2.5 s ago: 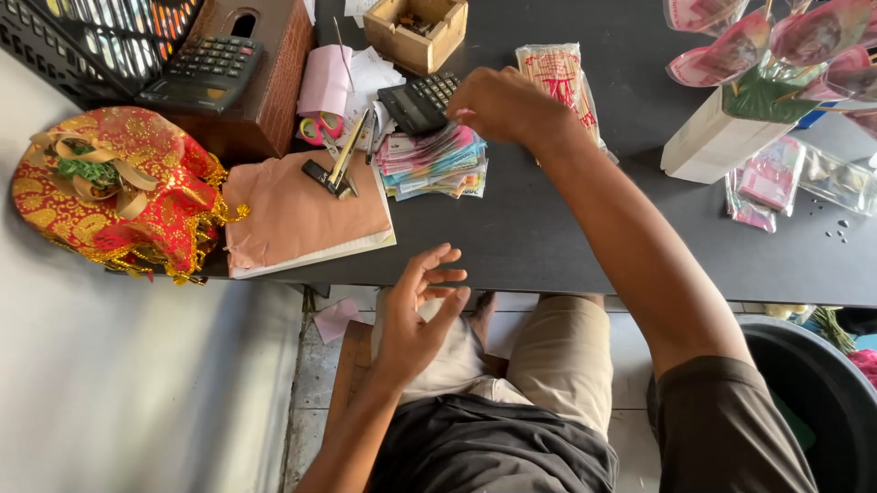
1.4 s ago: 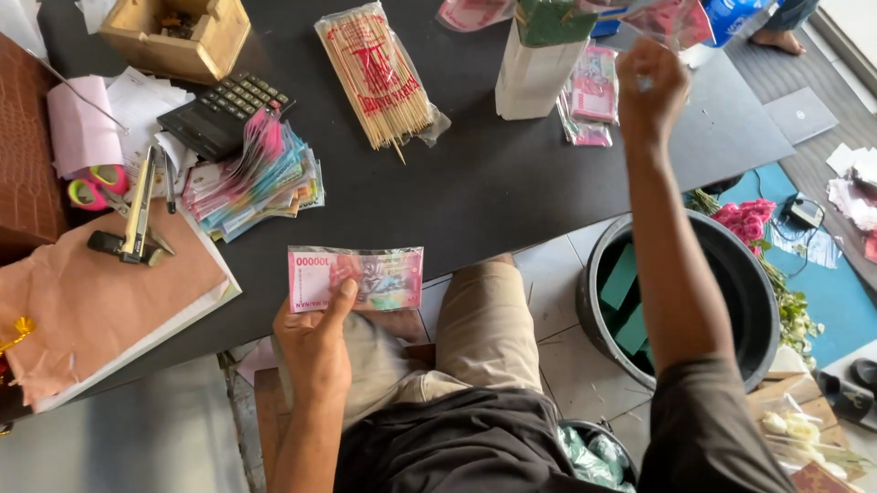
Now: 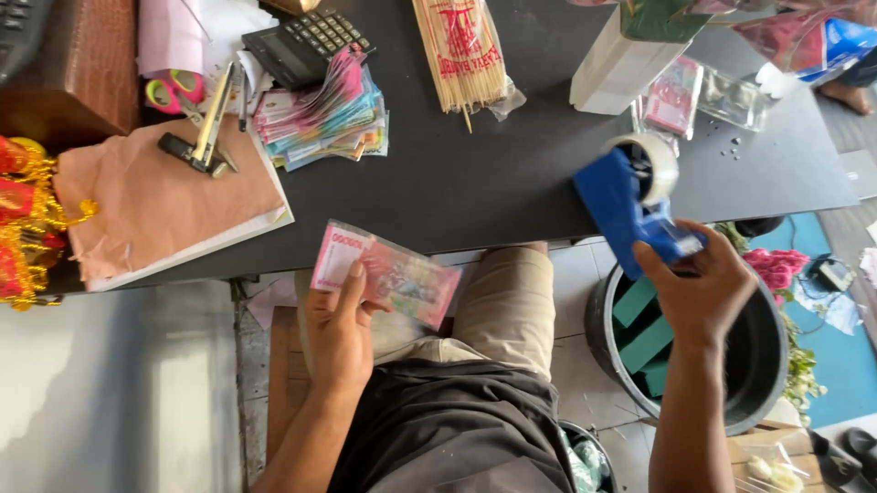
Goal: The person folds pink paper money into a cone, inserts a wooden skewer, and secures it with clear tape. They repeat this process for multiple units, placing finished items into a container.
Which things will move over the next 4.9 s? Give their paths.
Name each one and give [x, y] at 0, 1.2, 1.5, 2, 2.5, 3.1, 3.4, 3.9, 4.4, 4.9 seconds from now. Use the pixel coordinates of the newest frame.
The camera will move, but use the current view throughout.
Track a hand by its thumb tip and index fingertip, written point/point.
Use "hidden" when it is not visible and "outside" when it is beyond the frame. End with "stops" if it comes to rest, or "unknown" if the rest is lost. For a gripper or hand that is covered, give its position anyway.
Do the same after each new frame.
pink banknote in clear sleeve: [386, 275] [453, 293] [473, 281] [451, 271] [468, 275] [473, 274] [476, 275] [469, 271] [460, 264] [469, 283]
blue tape dispenser: [633, 203] [555, 165] stops
left hand: [359, 268]/[367, 262] [446, 275]/[478, 282] [448, 252]/[482, 301] [442, 288]/[441, 260] [463, 292]/[461, 252] [444, 288]/[445, 258] [445, 285]/[450, 255] [440, 288]/[451, 272] [443, 288]/[453, 274] [446, 305]/[456, 291]
right hand: [643, 243]/[678, 221] [457, 283]/[459, 270] [463, 266]/[460, 262] [470, 262]/[466, 250] [475, 253]/[471, 248] [487, 259]/[485, 253] [486, 254]/[489, 250] [476, 262]/[476, 262] [474, 256]/[468, 262] [479, 283]/[474, 282]

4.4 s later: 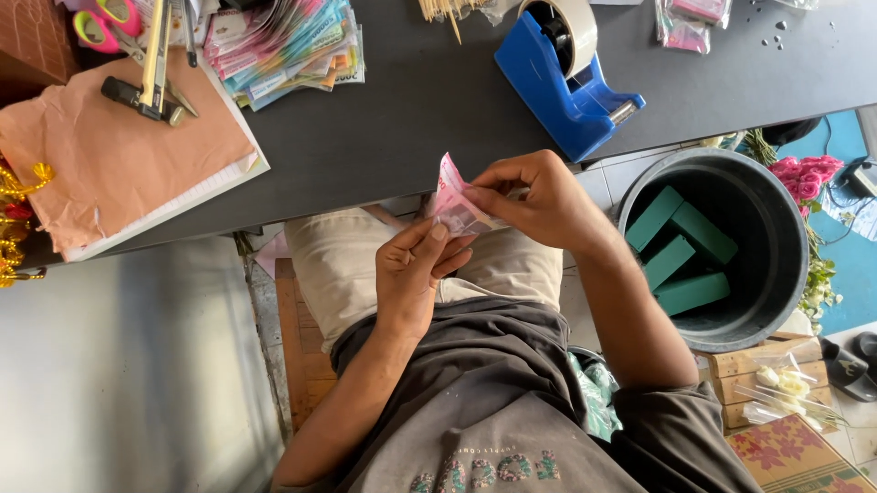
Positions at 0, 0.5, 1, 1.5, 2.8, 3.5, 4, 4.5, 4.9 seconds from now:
pink banknote in clear sleeve: [458, 203] [469, 223] [476, 205] [374, 242] [384, 240] [406, 257] [387, 250] [355, 249] [350, 247]
left hand: [442, 230]/[452, 214] [446, 248]/[457, 233] [438, 261]/[410, 212] [379, 267]/[401, 255] [399, 250]/[389, 247] [422, 260]/[407, 252] [404, 252]/[379, 244] [366, 257]/[342, 249] [359, 254]/[335, 251]
right hand: [472, 193]/[465, 200] [479, 222]/[474, 222] [490, 190]/[495, 188] [388, 263]/[396, 264] [409, 256]/[425, 268] [456, 202]/[442, 228] [418, 214]/[418, 219] [468, 27]/[464, 15] [513, 228]/[494, 210]

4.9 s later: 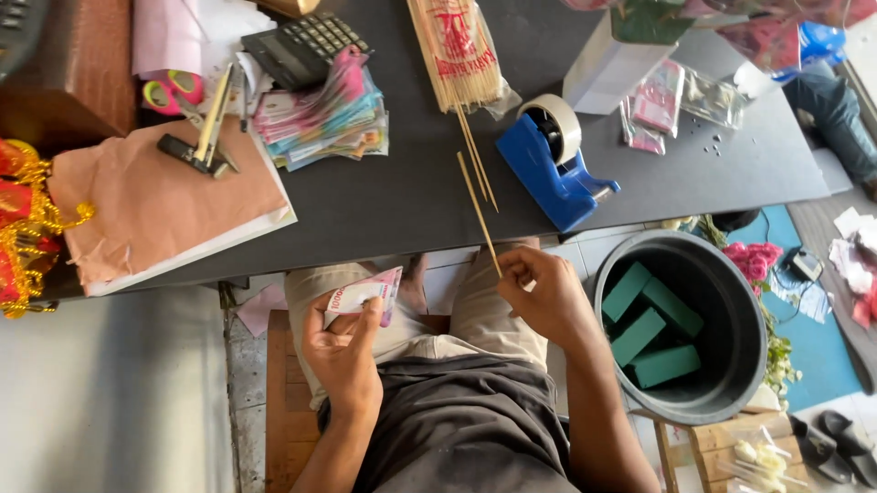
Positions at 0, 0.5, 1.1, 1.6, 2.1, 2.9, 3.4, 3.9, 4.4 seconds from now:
pink banknote in clear sleeve: [366, 296] [376, 266] [395, 288] [403, 287] [402, 261] [406, 255] [410, 263] [408, 283] [310, 295]
wooden skewer: [480, 216] [457, 304] [490, 297] [466, 306] [457, 297] [450, 284] [450, 283] [458, 298] [376, 287]
left hand: [375, 303]/[352, 299] [384, 279]/[357, 256] [405, 311]/[380, 274] [411, 305]/[391, 273] [408, 281]/[395, 251] [411, 267]/[398, 247] [413, 277]/[399, 255] [413, 301]/[407, 280] [323, 305]/[305, 289]
right hand: [511, 287]/[494, 271] [547, 315]/[534, 318] [576, 288]/[566, 284] [519, 311]/[510, 302] [485, 306]/[474, 317] [482, 296]/[474, 308] [485, 292]/[474, 289] [502, 291]/[485, 292] [450, 225]/[437, 223]

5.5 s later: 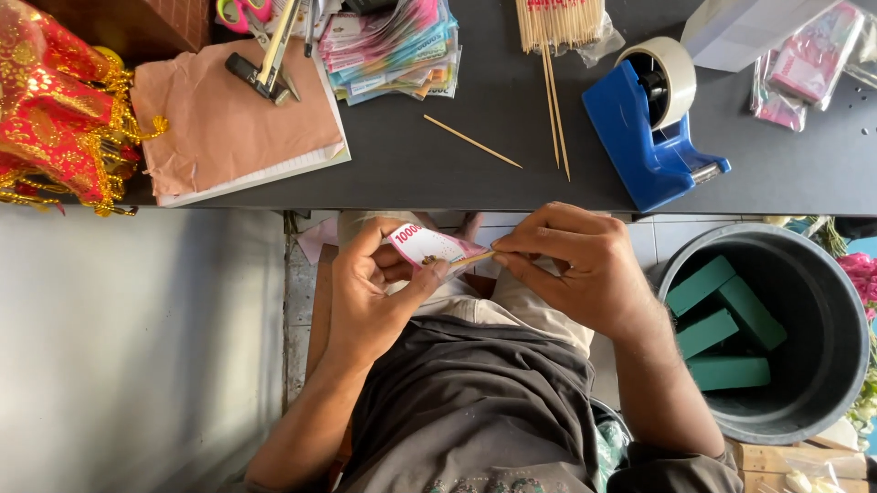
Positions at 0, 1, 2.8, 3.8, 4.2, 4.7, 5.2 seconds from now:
pink banknote in clear sleeve: [430, 248] [409, 241] [419, 266] [492, 258] [489, 260] [489, 267] [471, 254]
wooden skewer: [473, 259] [479, 233] [484, 264] [545, 275] [536, 276] [535, 278] [542, 260]
white box of money flowers: [747, 30] [853, 78] hidden [785, 101] stops
left hand: [443, 265]/[424, 238] [432, 253]/[407, 246] [439, 280]/[423, 271] [516, 283]/[491, 250] [510, 284]/[488, 253] [509, 296]/[488, 257] [498, 275]/[474, 252]
right hand: [507, 253]/[496, 250] [681, 231]/[715, 228] unknown

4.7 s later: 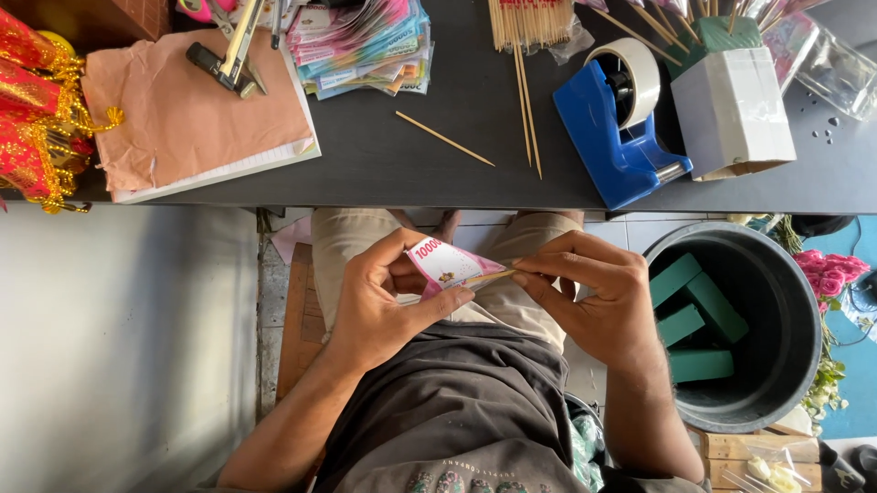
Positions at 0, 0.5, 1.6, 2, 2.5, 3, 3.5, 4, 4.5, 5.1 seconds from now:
pink banknote in clear sleeve: [448, 266] [430, 253] [430, 277] [457, 258] [450, 241] [453, 249] [457, 261] [455, 274] [456, 272] [466, 270]
wooden skewer: [493, 277] [502, 259] [496, 281] [531, 271] [529, 246] [530, 245] [552, 243] [555, 270] [543, 254] [560, 255]
strip of clear tape: hidden hidden hidden [674, 184] [657, 202] [510, 275] [505, 266] [510, 289] [503, 279] hidden
left hand: [468, 295]/[448, 256] [459, 274]/[436, 251] [450, 292]/[434, 279] [478, 278]/[458, 265] [471, 260]/[448, 238] [482, 269]/[449, 242] [485, 274]/[456, 250] [485, 295]/[466, 276] [479, 281]/[462, 270] [491, 285]/[474, 272]
right hand: [520, 270]/[514, 267] [560, 242]/[565, 219] [704, 156]/[691, 170] [686, 195]/[681, 207] [669, 211]/[665, 209] [517, 280]/[584, 222] [505, 265]/[564, 246] [514, 298]/[536, 239] [508, 289]/[543, 214] [512, 277]/[554, 207]

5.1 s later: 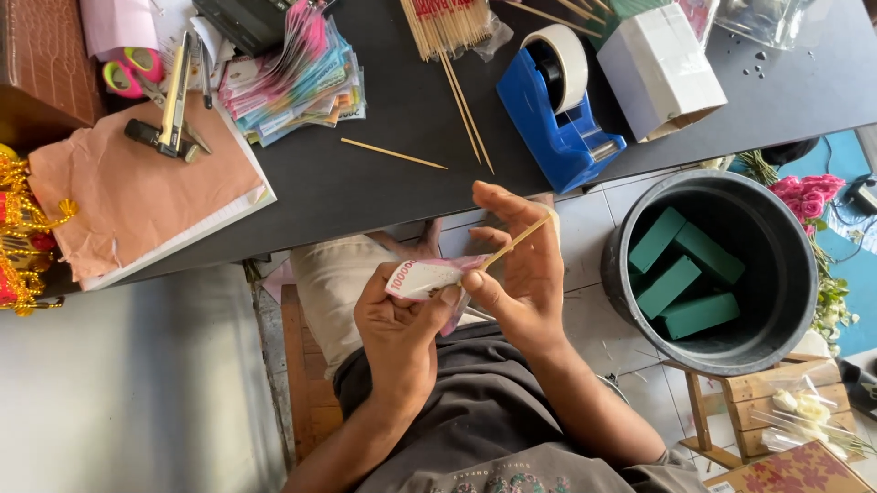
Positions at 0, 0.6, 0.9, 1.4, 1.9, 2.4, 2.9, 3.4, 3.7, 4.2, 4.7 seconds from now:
pink banknote in clear sleeve: [428, 279] [441, 297] [422, 286] [384, 260] [334, 270] [322, 268] [333, 284] [357, 72] [345, 60] stops
wooden skewer: [510, 245] [521, 244] [505, 239] [460, 260] [422, 265] [402, 276] [405, 279] [420, 101] [421, 96] [423, 88] [425, 81]
pink banknote in clear sleeve: hidden hidden hidden hidden hidden hidden hidden hidden hidden [279, 38] outside
left hand: [454, 289]/[435, 279] [466, 302]/[443, 290] [460, 289]/[432, 274] [431, 266]/[398, 248] [328, 329]/[341, 220] [371, 256]/[365, 276] [390, 264]/[366, 294] [280, 212]/[268, 168] [328, 254]/[328, 220] [348, 268]/[361, 247] [339, 251]/[334, 214]
right hand: [466, 277]/[493, 201] [481, 237]/[473, 203] [470, 253]/[458, 220] [495, 252]/[491, 246] [454, 258]/[452, 251] [439, 275]/[435, 267] [447, 270]/[435, 265] [460, 104]/[456, 109] [345, 12]/outside [283, 6]/[287, 15] outside

